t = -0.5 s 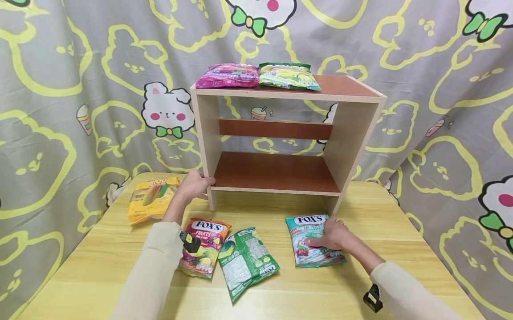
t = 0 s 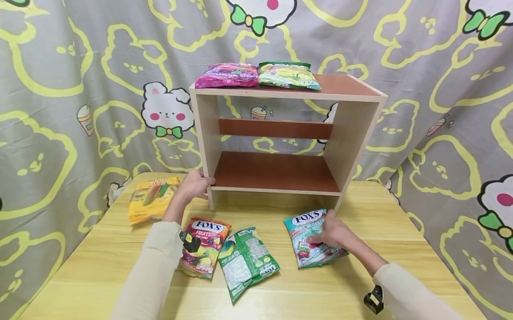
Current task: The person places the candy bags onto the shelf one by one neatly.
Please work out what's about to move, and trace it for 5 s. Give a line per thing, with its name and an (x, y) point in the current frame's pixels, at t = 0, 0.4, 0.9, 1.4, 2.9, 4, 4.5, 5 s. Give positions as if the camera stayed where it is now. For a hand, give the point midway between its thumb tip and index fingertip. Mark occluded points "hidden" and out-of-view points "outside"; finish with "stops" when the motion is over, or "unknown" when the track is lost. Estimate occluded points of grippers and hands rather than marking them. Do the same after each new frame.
teal Fox's candy bag: (314, 238) (313, 236) (312, 237) (312, 237) (324, 195) (360, 119) (380, 87) (375, 86)
right hand: (321, 229) (320, 225) (319, 225) (317, 226) (331, 179) (377, 89) (402, 56) (398, 69)

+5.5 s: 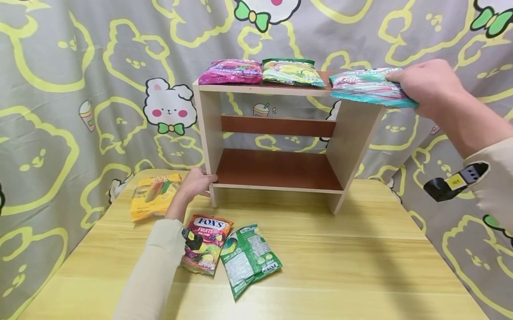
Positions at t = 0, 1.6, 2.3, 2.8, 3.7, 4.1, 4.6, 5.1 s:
teal Fox's candy bag: (372, 87) (365, 84) (358, 81) (356, 80) (355, 80) (352, 79) stops
right hand: (391, 79) (393, 88) (384, 80) (380, 81) (353, 92) (349, 88) (347, 89) (355, 86)

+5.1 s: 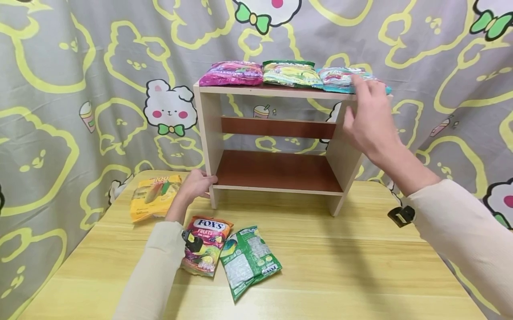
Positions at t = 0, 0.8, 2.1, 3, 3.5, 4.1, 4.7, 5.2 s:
right hand: (355, 88) (383, 123) (344, 187) (341, 190) stops

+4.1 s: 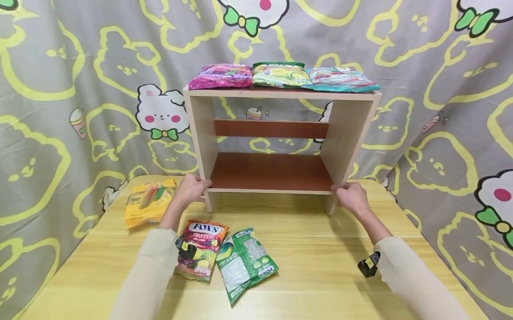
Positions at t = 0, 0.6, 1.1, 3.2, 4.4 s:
yellow mango candy bag: (150, 202) (150, 202) (150, 202) hidden (173, 202)

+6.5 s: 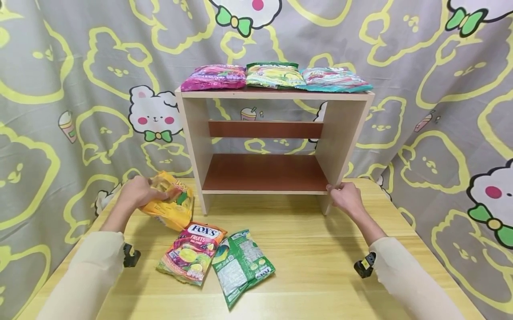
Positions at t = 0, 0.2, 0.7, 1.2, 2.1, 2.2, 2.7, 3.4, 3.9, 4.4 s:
yellow mango candy bag: (169, 202) (169, 201) (171, 201) (168, 200) (174, 213) (175, 214) (199, 215) (257, 184) (271, 175) (283, 174)
left hand: (162, 193) (159, 195) (161, 193) (163, 190) (177, 199) (178, 202) (204, 197) (252, 163) (260, 160) (270, 167)

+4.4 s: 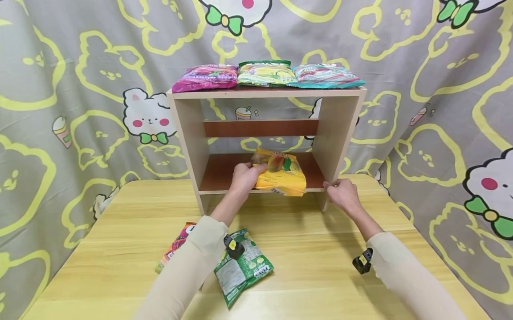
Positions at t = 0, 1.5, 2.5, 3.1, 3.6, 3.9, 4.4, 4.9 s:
yellow mango candy bag: (279, 172) (289, 171) (288, 170) (293, 164) (299, 162) stops
left hand: (265, 166) (270, 176) (311, 200) (309, 187) (313, 184) (315, 184) unknown

